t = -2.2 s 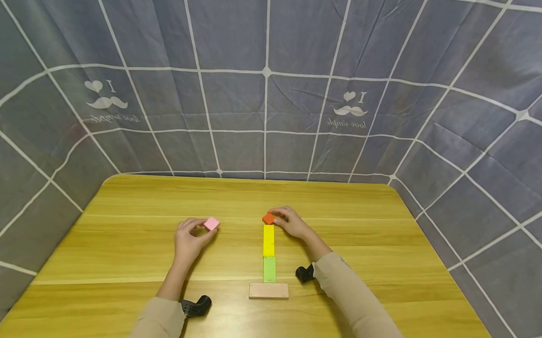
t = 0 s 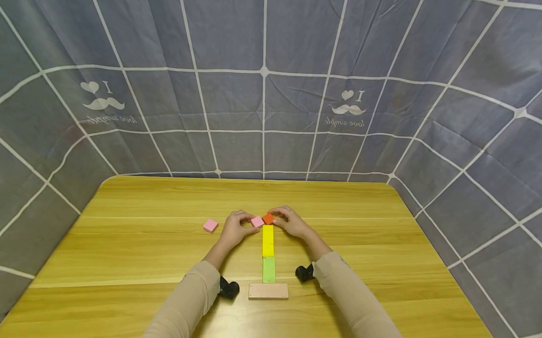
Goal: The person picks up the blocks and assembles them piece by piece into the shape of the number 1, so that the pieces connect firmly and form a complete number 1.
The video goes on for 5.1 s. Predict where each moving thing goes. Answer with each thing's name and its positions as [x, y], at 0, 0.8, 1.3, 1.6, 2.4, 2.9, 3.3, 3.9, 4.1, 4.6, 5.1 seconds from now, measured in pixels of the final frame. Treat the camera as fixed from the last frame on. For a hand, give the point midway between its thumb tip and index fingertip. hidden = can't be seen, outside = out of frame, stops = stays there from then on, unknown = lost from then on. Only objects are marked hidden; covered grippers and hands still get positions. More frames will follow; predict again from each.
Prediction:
left hand: [255, 224] [256, 225] [255, 224] [255, 223] [255, 222] [250, 219] [236, 219] [213, 223] [208, 225] stops

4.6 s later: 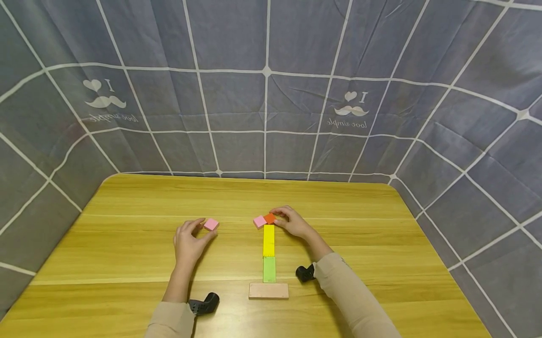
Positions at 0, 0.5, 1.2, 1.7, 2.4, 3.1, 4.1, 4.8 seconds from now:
pink square block: [211, 224] [211, 224] [211, 224] [212, 223] [232, 222] [250, 226] stops
left hand: [207, 227] [207, 227] [207, 227] [209, 226] [229, 224] [246, 229] stops

